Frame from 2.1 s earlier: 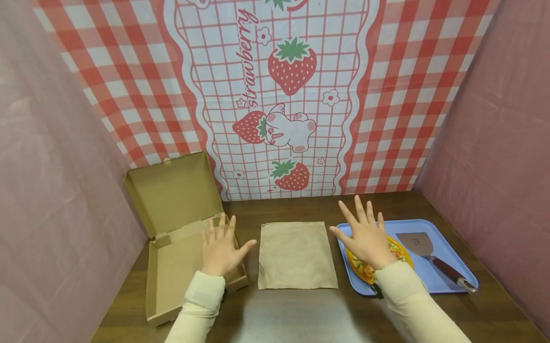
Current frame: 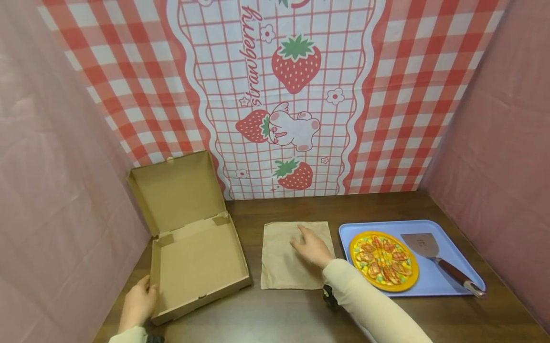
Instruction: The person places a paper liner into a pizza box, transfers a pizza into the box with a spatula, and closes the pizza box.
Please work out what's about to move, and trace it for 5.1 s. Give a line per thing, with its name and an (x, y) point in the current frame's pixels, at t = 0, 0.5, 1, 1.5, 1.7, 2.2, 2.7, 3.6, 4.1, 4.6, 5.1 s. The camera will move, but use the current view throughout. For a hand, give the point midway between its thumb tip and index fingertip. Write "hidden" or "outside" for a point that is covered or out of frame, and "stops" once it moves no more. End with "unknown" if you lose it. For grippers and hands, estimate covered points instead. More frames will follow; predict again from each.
brown paper liner: (299, 255) (299, 255) (299, 255) (298, 255) (298, 255) (297, 254) (296, 249) (286, 222) (263, 222) (241, 233) (225, 242)
right hand: (300, 231) (320, 234) (329, 237) (332, 240) (332, 240) (334, 241) (332, 237) (321, 209) (299, 206) (275, 214) (258, 220)

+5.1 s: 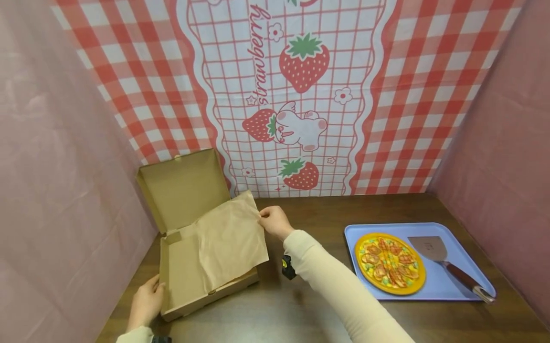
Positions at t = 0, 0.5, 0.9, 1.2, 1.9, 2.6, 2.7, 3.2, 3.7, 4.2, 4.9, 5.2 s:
brown paper liner: (230, 240) (230, 247) (224, 252) (218, 256) (213, 259) (207, 262) stops
left hand: (168, 276) (168, 276) (167, 276) (168, 276) (168, 276) (167, 276) (168, 276) (168, 276) (168, 276) (168, 275) (183, 254) (211, 246)
right hand: (263, 219) (260, 225) (256, 227) (252, 230) (245, 234) (245, 237) (247, 237) (265, 234) (316, 227) (378, 227) (454, 250) (465, 260)

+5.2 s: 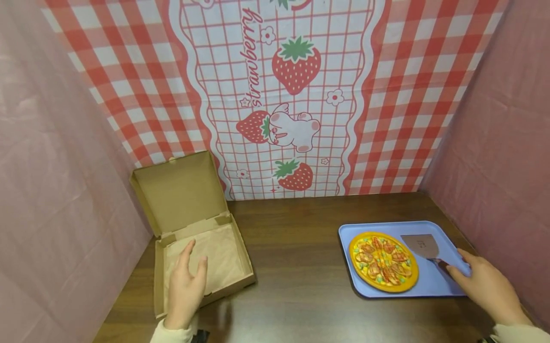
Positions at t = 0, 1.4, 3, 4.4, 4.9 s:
metal spatula with wooden handle: (437, 260) (436, 261) hidden hidden (464, 279)
left hand: (206, 247) (340, 267) (356, 267) stops
right hand: (455, 256) (459, 275) unknown

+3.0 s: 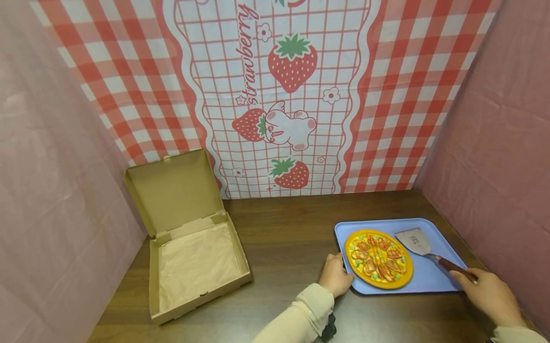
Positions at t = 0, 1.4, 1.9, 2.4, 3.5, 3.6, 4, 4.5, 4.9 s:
metal spatula with wooden handle: hidden hidden (458, 275) (452, 274) (427, 268) (424, 268) (417, 266) (414, 265) (412, 265)

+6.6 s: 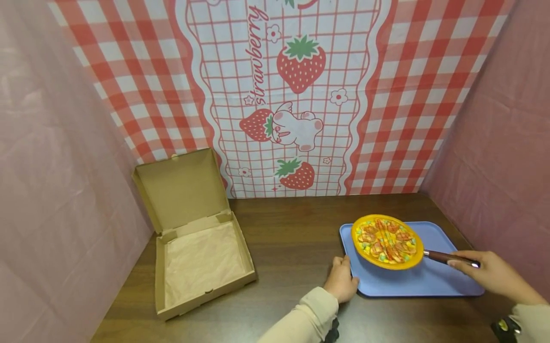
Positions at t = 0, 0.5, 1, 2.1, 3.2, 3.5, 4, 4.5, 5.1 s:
yellow toy pizza: (387, 241) (378, 231) (357, 223) (299, 222) (246, 239) (234, 244) (219, 248) (209, 256) (206, 259)
metal spatula with wooden handle: (427, 253) (418, 242) (397, 232) (337, 222) (281, 229) (269, 233) (252, 237) (241, 244) (238, 247)
left hand: (357, 264) (356, 262) (333, 247) (229, 238) (167, 270) (166, 274) stops
right hand: (452, 259) (442, 246) (420, 235) (357, 221) (298, 227) (285, 231) (268, 236) (256, 243) (253, 246)

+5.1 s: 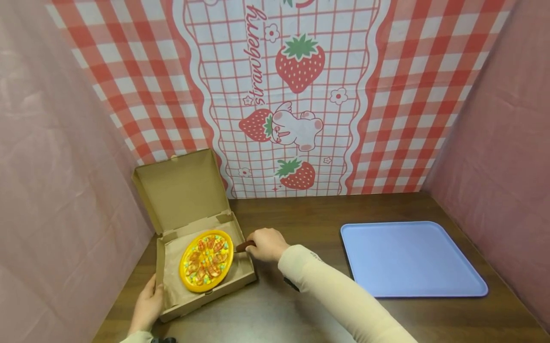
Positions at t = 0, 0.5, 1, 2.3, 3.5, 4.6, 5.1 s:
metal spatula with wooden handle: (238, 248) (239, 247) (239, 246) (242, 239) (244, 233) (248, 226) (265, 218)
right hand: (253, 247) (255, 247) (255, 244) (258, 238) (262, 232) (265, 226) (285, 221)

